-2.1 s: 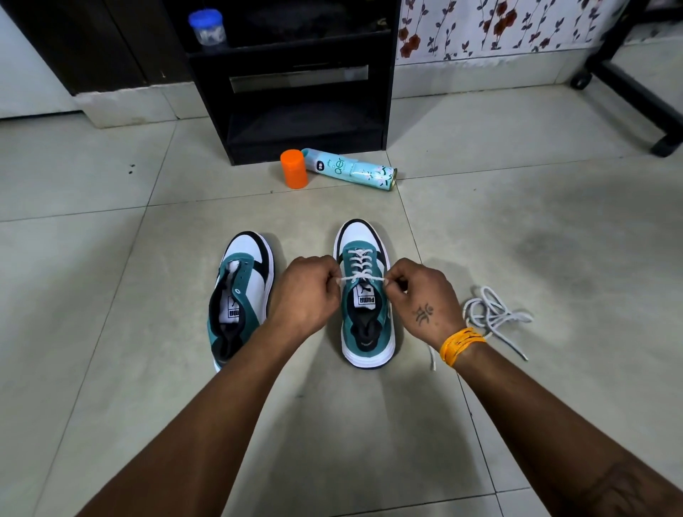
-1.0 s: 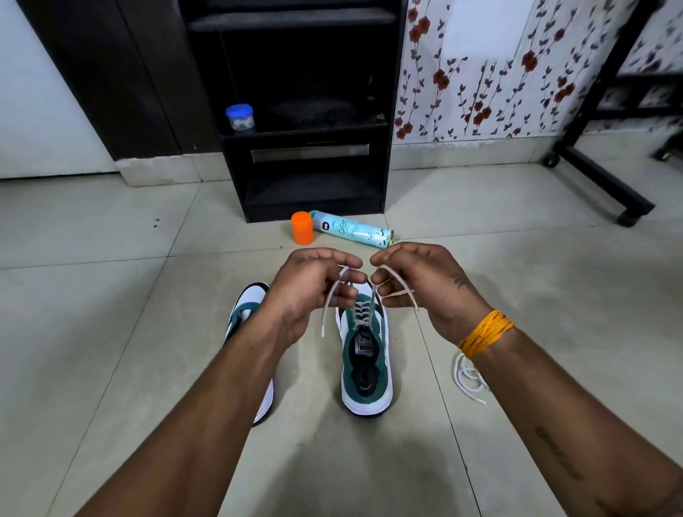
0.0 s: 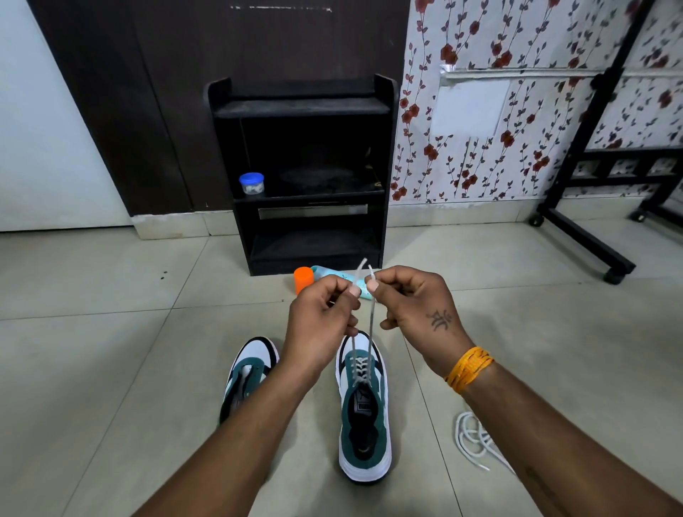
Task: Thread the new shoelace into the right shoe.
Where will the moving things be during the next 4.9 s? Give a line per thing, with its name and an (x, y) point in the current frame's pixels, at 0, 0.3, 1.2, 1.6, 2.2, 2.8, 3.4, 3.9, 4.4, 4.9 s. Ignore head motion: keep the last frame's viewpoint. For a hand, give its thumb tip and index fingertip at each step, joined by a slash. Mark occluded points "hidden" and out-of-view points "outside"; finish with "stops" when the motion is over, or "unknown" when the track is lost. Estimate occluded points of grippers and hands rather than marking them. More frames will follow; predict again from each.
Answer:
white shoelace: (364, 336) (363, 330) (363, 352) (361, 378) (362, 381) (361, 378) (362, 377) (364, 376) (356, 376) (354, 379)
left hand: (351, 288)/(356, 297) (356, 277)/(363, 276) (349, 288)/(352, 291) (330, 348)/(330, 354) (342, 362)/(340, 394) (339, 374)/(342, 371) (329, 359)/(339, 366) (327, 370)/(321, 374) (359, 374)/(360, 375) (355, 376)/(359, 379)
right hand: (372, 282)/(367, 283) (372, 270)/(368, 270) (384, 282)/(378, 284) (385, 348)/(379, 341) (390, 381)/(394, 418) (389, 387)/(390, 383) (386, 366)/(379, 357) (388, 373)/(377, 364) (368, 395)/(358, 393) (365, 367)/(365, 368)

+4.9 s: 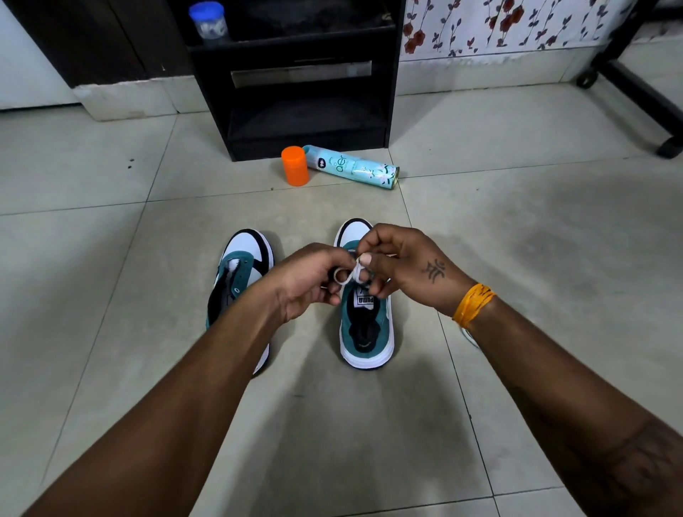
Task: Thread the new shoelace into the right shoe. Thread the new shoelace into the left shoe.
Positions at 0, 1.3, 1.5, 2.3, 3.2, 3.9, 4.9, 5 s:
white shoelace: (353, 272) (359, 263) (365, 265) (362, 273) stops
white shoelace: (499, 318) (499, 318) (499, 318) (499, 318) (499, 318) (518, 322) (373, 159) (307, 118)
left hand: (355, 269)/(360, 272) (358, 262)/(361, 268) (354, 259)/(359, 262) (341, 271)/(344, 261) (463, 291)/(470, 294) (466, 323)/(470, 321) (335, 207)/(349, 186) (294, 192)/(311, 168)
right hand: (367, 258)/(366, 260) (368, 268)/(372, 261) (379, 264)/(375, 259) (413, 272)/(401, 259) (478, 309)/(473, 298) (494, 333)/(492, 330) (357, 190)/(361, 188) (316, 171)/(321, 171)

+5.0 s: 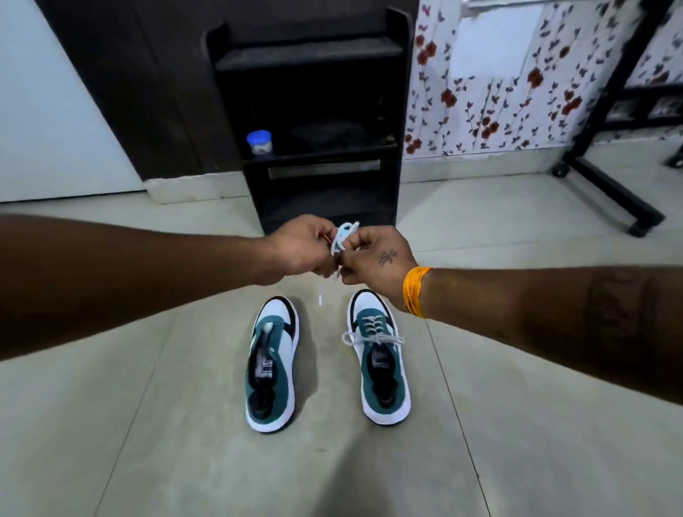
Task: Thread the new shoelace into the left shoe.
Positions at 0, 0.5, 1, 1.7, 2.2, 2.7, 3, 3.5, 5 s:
white shoelace: (341, 243) (270, 277) (277, 335) (269, 340) (260, 328) (249, 342) (248, 347) (244, 348) (262, 342)
left hand: (324, 275)/(337, 258) (271, 294)/(283, 288) (282, 315)/(290, 309) (279, 305)/(272, 307) (260, 339)/(257, 331) (255, 347)/(245, 360) (242, 351)/(247, 355) (243, 350)/(252, 346) (241, 347)/(246, 346)
right hand: (340, 259)/(344, 261) (288, 294)/(294, 296) (302, 326)/(306, 302) (284, 314)/(278, 311) (282, 329)/(277, 333) (269, 342)/(265, 342) (260, 348)/(257, 349) (257, 352)/(258, 353) (260, 371)/(265, 353)

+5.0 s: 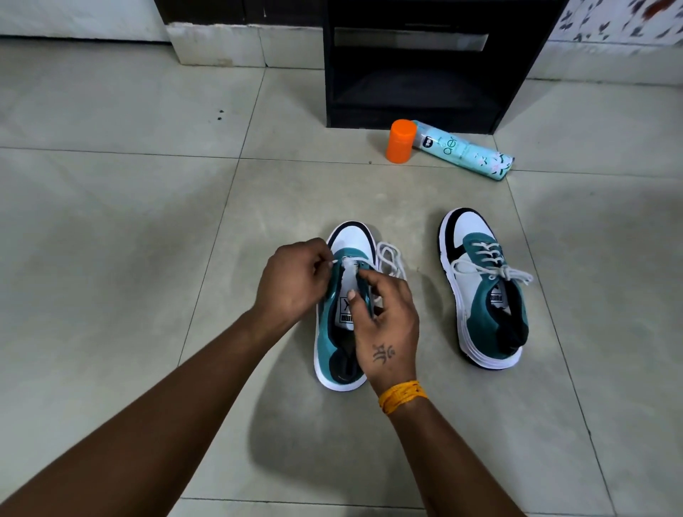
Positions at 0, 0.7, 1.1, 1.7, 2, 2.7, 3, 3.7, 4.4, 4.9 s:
white shoelace: (374, 260) (350, 261) (350, 257) (333, 262) (330, 261) (363, 244) (342, 248) (361, 258) (346, 261) (349, 265)
left hand: (329, 261)/(333, 259) (294, 276)/(287, 280) (308, 256)/(305, 271) (261, 285)/(267, 297) (271, 268)/(264, 259) (355, 249)/(373, 239) (297, 248)/(310, 238) (347, 257)/(359, 253) (317, 258)/(328, 254) (326, 263)/(338, 265)
right hand: (356, 293)/(361, 272) (357, 291)/(360, 272) (357, 291)/(360, 272) (356, 291)/(358, 271) (369, 272)/(367, 266) (373, 250)/(375, 244) (382, 259)/(380, 252) (368, 260)/(366, 256) (372, 266)/(370, 263) (371, 270)/(365, 264)

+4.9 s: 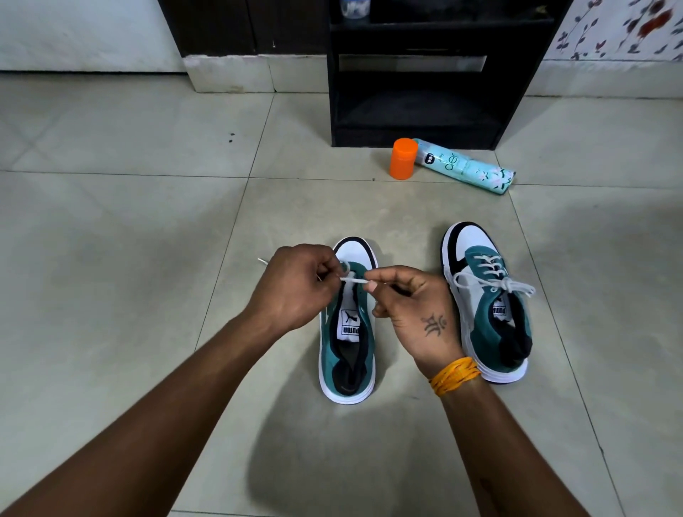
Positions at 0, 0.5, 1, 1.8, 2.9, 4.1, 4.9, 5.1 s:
white shoelace: (351, 278) (357, 279) (354, 275) (363, 280) (331, 268) (336, 270) stops
left hand: (329, 276)/(341, 278) (350, 281)/(363, 281) (349, 276)/(350, 279) (351, 280)/(358, 279) (352, 289)/(354, 277) (336, 300)/(334, 300) stops
right hand: (374, 282)/(367, 277) (368, 283)/(369, 282) (349, 309)/(358, 277) (373, 294)/(368, 283) (379, 273)/(375, 274) (406, 292)/(413, 298) (374, 274)/(374, 271) (403, 287)/(403, 288)

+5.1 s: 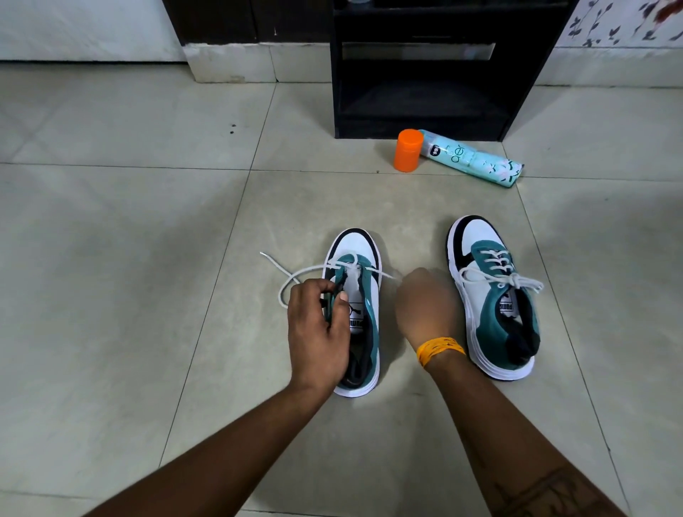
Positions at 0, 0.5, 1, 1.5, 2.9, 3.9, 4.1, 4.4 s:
white shoelace: (339, 265) (353, 265) (351, 267) (352, 267) (364, 149) outside outside outside
left hand: (338, 294)/(335, 290) (316, 269)/(323, 269) (306, 267)/(313, 269) (322, 265)/(328, 270) outside/(374, 12) outside outside outside
right hand: (407, 282)/(407, 283) (392, 273)/(390, 279) (397, 271)/(394, 274) (384, 270)/(381, 269) (408, 15)/(385, 19) outside outside outside

